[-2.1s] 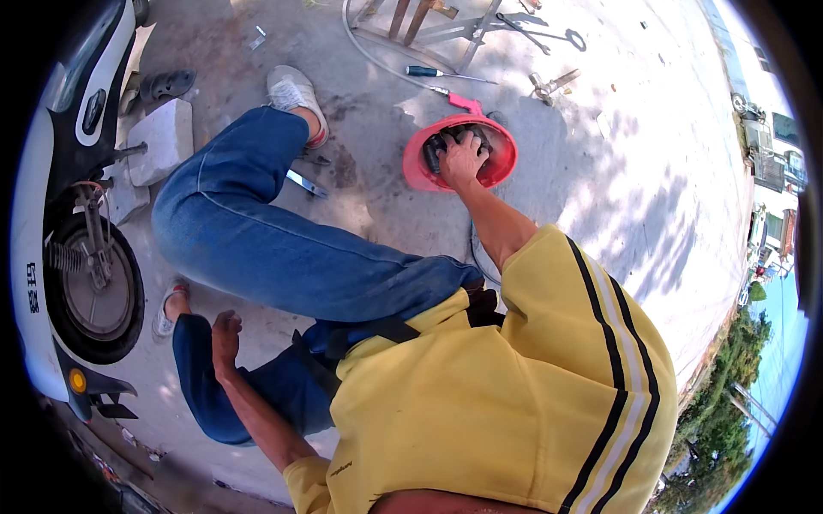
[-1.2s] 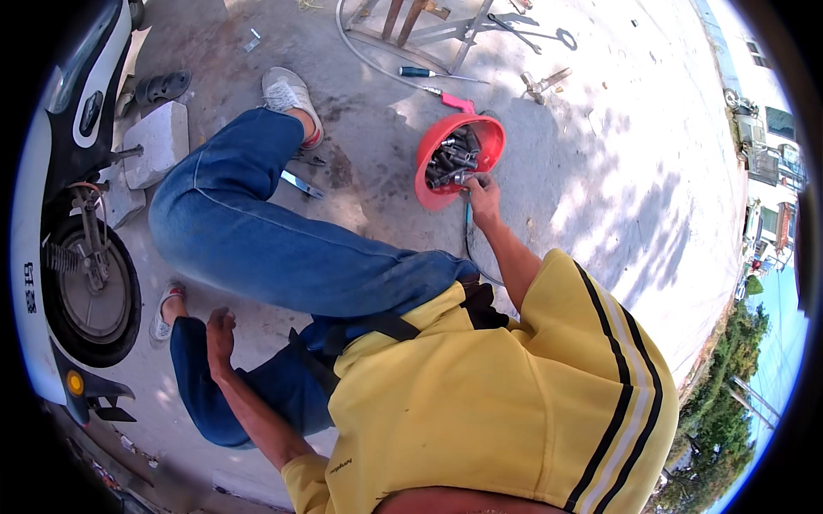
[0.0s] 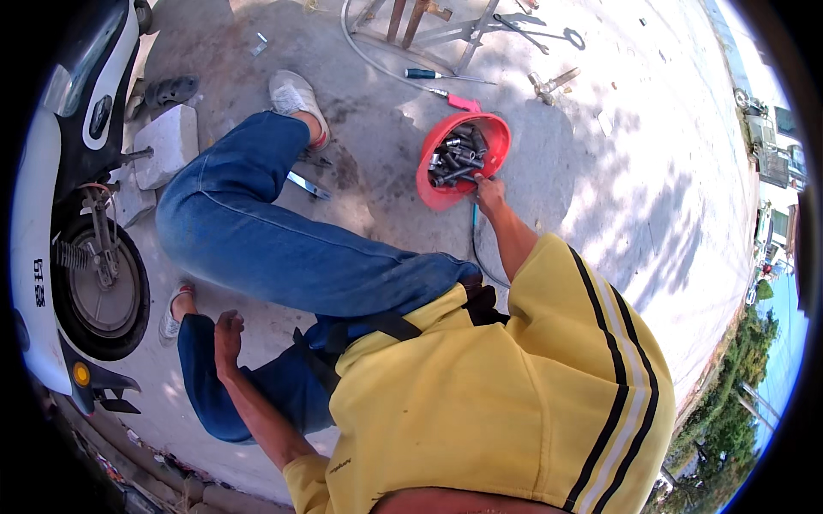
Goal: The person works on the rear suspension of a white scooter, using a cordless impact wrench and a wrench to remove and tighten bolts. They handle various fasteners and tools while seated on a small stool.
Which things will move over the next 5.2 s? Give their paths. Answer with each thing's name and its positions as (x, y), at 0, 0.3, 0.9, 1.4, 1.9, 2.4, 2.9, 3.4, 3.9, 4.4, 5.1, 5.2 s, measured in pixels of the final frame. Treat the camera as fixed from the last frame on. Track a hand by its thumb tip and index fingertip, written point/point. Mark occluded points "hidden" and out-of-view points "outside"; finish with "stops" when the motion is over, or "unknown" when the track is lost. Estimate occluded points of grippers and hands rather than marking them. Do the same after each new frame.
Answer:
red hard hat holding sockets: (463, 157) (438, 121) (391, 135) (394, 132) (272, 217) stops
chrome socket: hidden hidden hidden hidden (423, 136) outside (188, 323) (168, 328) (171, 276) (159, 260) (173, 265) (176, 266)
cordless impact wrench: hidden hidden hidden hidden hidden (247, 282) (247, 282) (288, 232) (245, 226) (199, 248) (212, 239) (213, 240)
left hand: (237, 317)/(235, 313) (238, 315)/(236, 312) (236, 314)/(235, 309) (239, 314)/(238, 310) (239, 314)/(236, 309) (218, 285)/(218, 274) (182, 327)/(182, 317) (163, 330)/(166, 319) (164, 278)/(167, 271) (152, 262)/(159, 254) (163, 257)/(174, 260) (164, 257)/(175, 261)
right hand: (475, 171)/(474, 173) (474, 134)/(476, 128) (468, 115)/(463, 99) (443, 131)/(430, 114) (426, 154)/(422, 135) outside (206, 324)/(170, 300) (274, 256)/(274, 212) (217, 240)/(228, 234) (182, 272)/(175, 258) (204, 253)/(196, 244) (206, 254)/(192, 244)

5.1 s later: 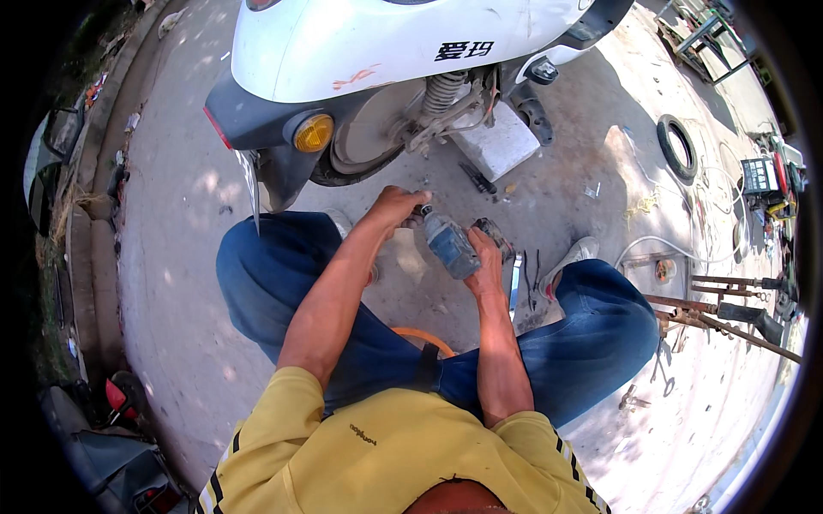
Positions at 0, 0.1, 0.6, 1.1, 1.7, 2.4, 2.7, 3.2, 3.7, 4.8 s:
chrome socket: (423, 208) (422, 211) (441, 162) (430, 157) stops
cordless impact wrench: (459, 244) (457, 244) (452, 221) (455, 205) (442, 213) stops
left hand: (429, 194)/(425, 206) (429, 196)/(424, 207) (442, 169)/(448, 173) (430, 164)/(436, 167) (425, 163)/(431, 173) (435, 184)/(440, 200) stops
right hand: (455, 249)/(463, 238) (453, 251)/(459, 233) (440, 213)/(442, 211) (437, 209)/(439, 202) (433, 198)/(428, 198) (430, 202)/(430, 201) stops

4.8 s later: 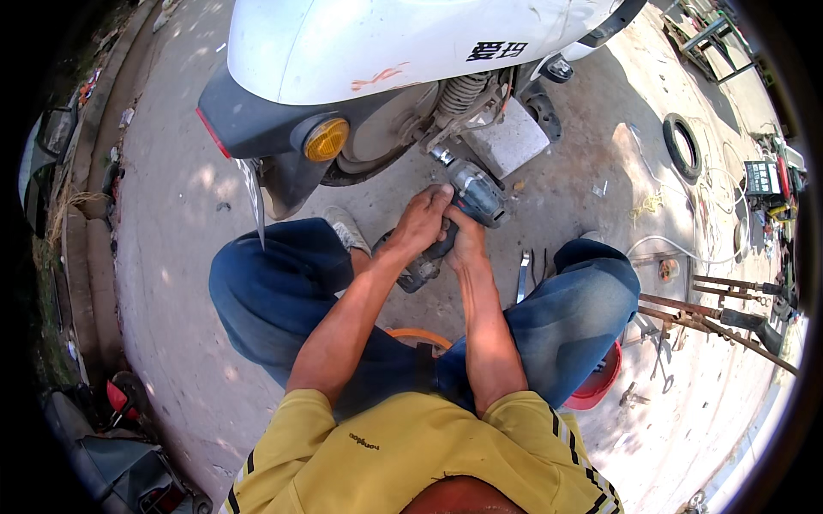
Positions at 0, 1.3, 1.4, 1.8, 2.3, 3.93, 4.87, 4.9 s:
chrome socket: (442, 155) (466, 208) (461, 213) (453, 217) stops
cordless impact wrench: (453, 213) (453, 248) (449, 253) (446, 262) stops
flat metal pry bar: (523, 276) (523, 276) (523, 276) (523, 276) (523, 270) (492, 258) (370, 275) (370, 274)
small orange stool: (418, 338) (418, 338) (418, 338) (418, 338) (418, 338) (376, 385) (305, 319) (302, 315)
left hand: (447, 185)/(452, 207) (423, 203)/(420, 200) (424, 205)/(420, 202) (437, 207)/(432, 205) (440, 238)/(440, 229) (416, 362)/(417, 353) (321, 315)/(320, 312) (320, 311)/(321, 308)
right hand: (444, 202)/(445, 204) (443, 246)/(450, 240) (439, 251)/(447, 244) (483, 252)/(501, 238) (518, 294)/(527, 289) (548, 262)/(545, 244) (442, 309)/(444, 297) (438, 309)/(441, 297)

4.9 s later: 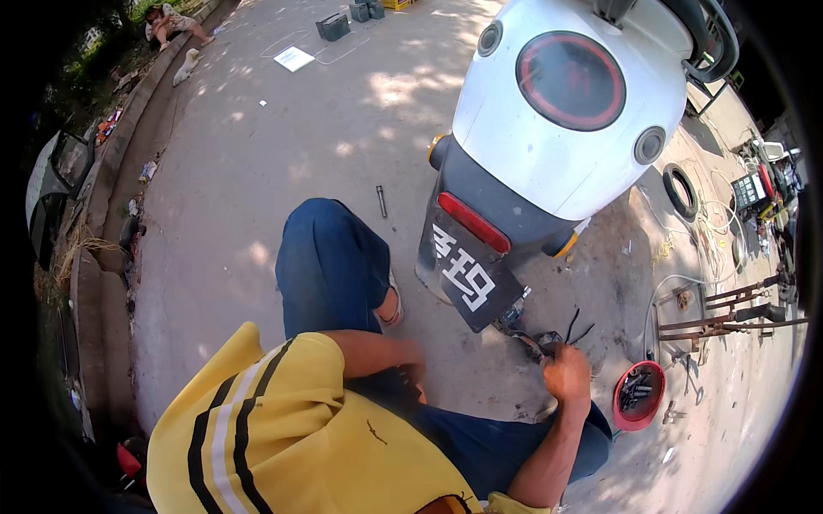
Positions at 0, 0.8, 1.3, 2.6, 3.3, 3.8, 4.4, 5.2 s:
flat metal pry bar: (530, 342) (387, 310) (391, 237) (350, 133) (393, 141) (403, 115) (329, 188) (302, 163)
small orange stool: (419, 393) (369, 382) (362, 341) (315, 261) (351, 144) stops
left hand: (406, 390)/(401, 386) (369, 382)/(371, 380) (371, 333)/(376, 337) (330, 256)/(336, 260) (404, 238)/(409, 242) (435, 224)/(448, 227) (479, 220)/(499, 224) (537, 231)/(548, 226)
right hand: (552, 363)/(550, 354) (444, 364)/(441, 360) (438, 318)/(440, 310) (362, 247)/(376, 247) (357, 225)/(377, 229) (362, 202)/(379, 210) (304, 179)/(321, 190) (302, 194)/(316, 201)

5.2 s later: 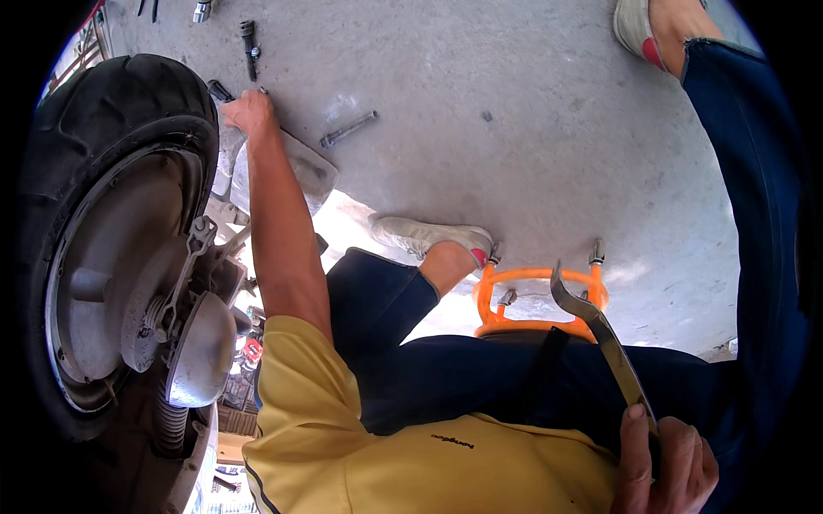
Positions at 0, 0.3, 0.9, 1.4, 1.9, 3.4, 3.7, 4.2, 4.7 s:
flat metal pry bar: (611, 350) (603, 359) (476, 443) (337, 456) (277, 473) (266, 282) (270, 287) (268, 355) (264, 471)
black-handled screwdriver: (221, 93) (254, 88) (365, 88) (382, 167) stops
left hand: (248, 97)/(235, 107) (258, 101)/(239, 104) (374, 121)/(368, 106) (338, 248)/(322, 220) (216, 358)/(178, 350) (247, 387)/(235, 374) (253, 383)/(241, 371) (274, 401)/(266, 375) (295, 433)/(252, 436)
right hand: (654, 436)/(644, 406) (651, 449)/(636, 421) (567, 467)/(541, 469) (413, 475)/(362, 473) (334, 492)/(295, 480) (308, 303)/(319, 281) (306, 308)/(319, 285) (320, 341)/(338, 323) (279, 485)/(267, 478)

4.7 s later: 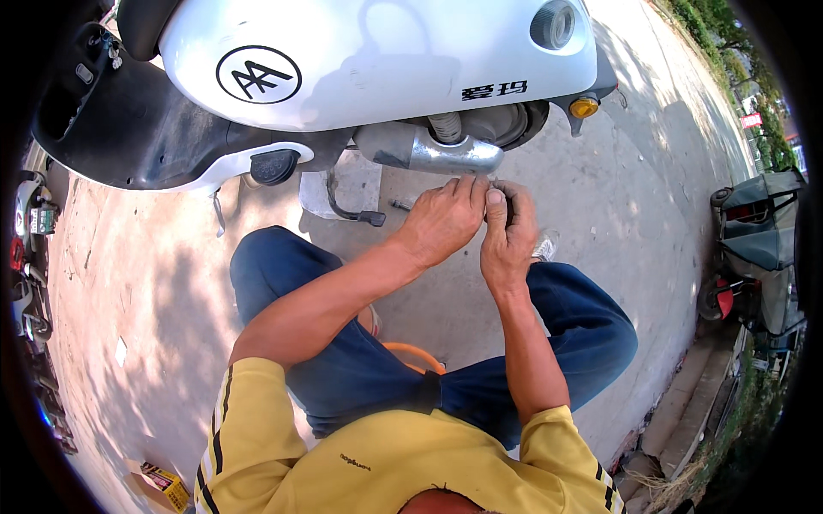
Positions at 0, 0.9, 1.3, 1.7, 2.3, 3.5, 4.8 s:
flat metal pry bar: (492, 185) (509, 132) (495, 131) (473, 166) (485, 153) (472, 167) (516, 129)
left hand: (468, 207)/(474, 180) (402, 160)/(397, 127) (403, 156)/(400, 125) (401, 157)/(404, 129) (409, 124)/(404, 111) (410, 111)/(408, 104) (405, 115)/(406, 104)
right hand: (489, 194)/(494, 186) (576, 121)/(567, 111) (537, 118)/(528, 109) (485, 168)/(477, 162) (487, 149)/(474, 148) (473, 163)/(465, 164) (548, 126)/(527, 126)

